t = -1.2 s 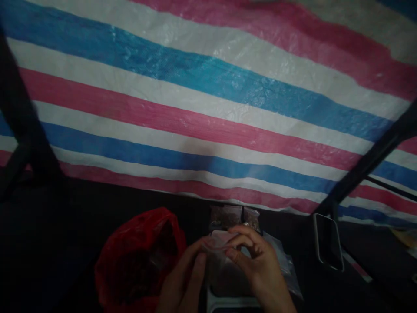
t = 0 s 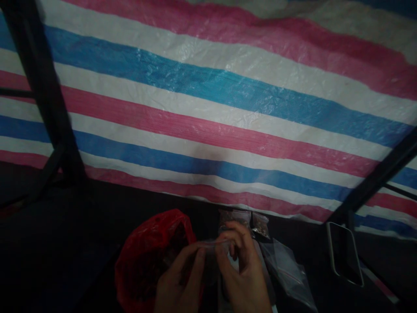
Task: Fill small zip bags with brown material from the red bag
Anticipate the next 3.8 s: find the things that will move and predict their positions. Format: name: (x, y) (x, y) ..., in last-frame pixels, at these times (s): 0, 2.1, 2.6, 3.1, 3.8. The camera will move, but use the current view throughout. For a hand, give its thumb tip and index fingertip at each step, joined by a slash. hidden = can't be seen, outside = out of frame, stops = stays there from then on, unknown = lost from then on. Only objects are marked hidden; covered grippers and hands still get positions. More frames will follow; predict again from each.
small zip bag of brown material: (212, 257) (233, 218) (239, 223) stops
small clear zip bag: hidden hidden (284, 268) (229, 276) (196, 264)
right hand: (218, 239)/(224, 227) (235, 206)/(232, 201) (287, 264)/(281, 271) (226, 277)/(224, 252) (198, 268)/(195, 235)

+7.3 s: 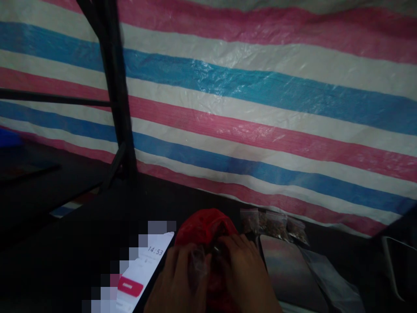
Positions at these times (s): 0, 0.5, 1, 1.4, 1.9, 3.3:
small clear zip bag: hidden (196, 263) (188, 259) (195, 260) (195, 252) (230, 261)
small clear plastic cup: (218, 249) hidden hidden hidden hidden (243, 254)
right hand: (227, 254)/(215, 246) (239, 257)/(218, 243) (237, 266)/(220, 247) (237, 260)/(222, 242) (234, 252)/(224, 237) (242, 259)/(225, 241)

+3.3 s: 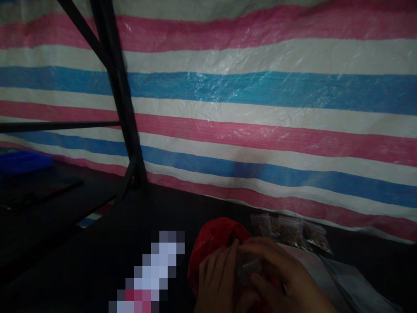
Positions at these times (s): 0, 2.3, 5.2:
small clear zip bag: (241, 271) (202, 275) (202, 269)
small clear plastic cup: (252, 265) hidden (237, 255)
left hand: (240, 276)/(236, 245) (216, 270)/(208, 258) (211, 253)/(209, 249)
right hand: (251, 271)/(232, 251) (255, 287)/(238, 265) (252, 268)/(231, 252)

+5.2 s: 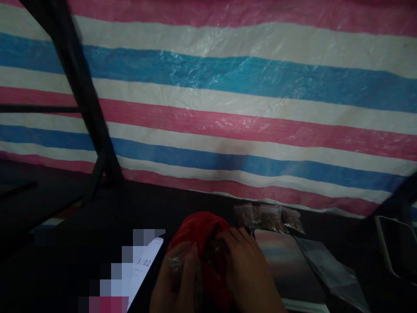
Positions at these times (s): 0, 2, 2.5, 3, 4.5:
small clear zip bag: (182, 264) hidden (199, 236) (185, 243) (195, 243)
small clear plastic cup: (219, 246) hidden (225, 249) (218, 243) (228, 237)
red plastic bag: (203, 256) (203, 256) (216, 261) (208, 261) (211, 271)
right hand: (233, 257)/(213, 244) (247, 276)/(222, 265) (240, 252)/(221, 242) (231, 248)/(215, 236) (229, 243)/(220, 229)

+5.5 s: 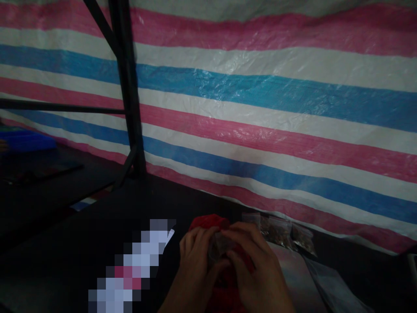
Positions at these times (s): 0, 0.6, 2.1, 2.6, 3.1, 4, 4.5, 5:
small clear zip bag: (214, 250) (208, 248) (236, 254) (227, 260) (228, 251) (229, 248) (228, 249) (227, 244)
left hand: (217, 252)/(219, 232) (211, 244)/(211, 236) (231, 250)/(230, 235) (226, 240)/(226, 246) (225, 233)/(226, 235) (225, 235)/(227, 237) (227, 237)/(228, 239) (227, 237)/(226, 238)
right hand: (234, 250)/(215, 234) (233, 243)/(225, 228) (246, 239)/(240, 249) (235, 240)/(231, 250) (236, 232)/(230, 240) (235, 234)/(232, 239) (232, 237)/(228, 241) (229, 236)/(226, 240)

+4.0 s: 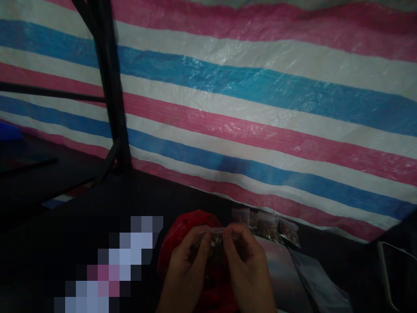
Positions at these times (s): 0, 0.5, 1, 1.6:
small clear zip bag: (216, 244) (215, 245) (215, 240) (280, 257)
right hand: (223, 230)/(219, 235) (220, 233)/(216, 237) (217, 232)/(213, 237) (280, 231)/(275, 236)

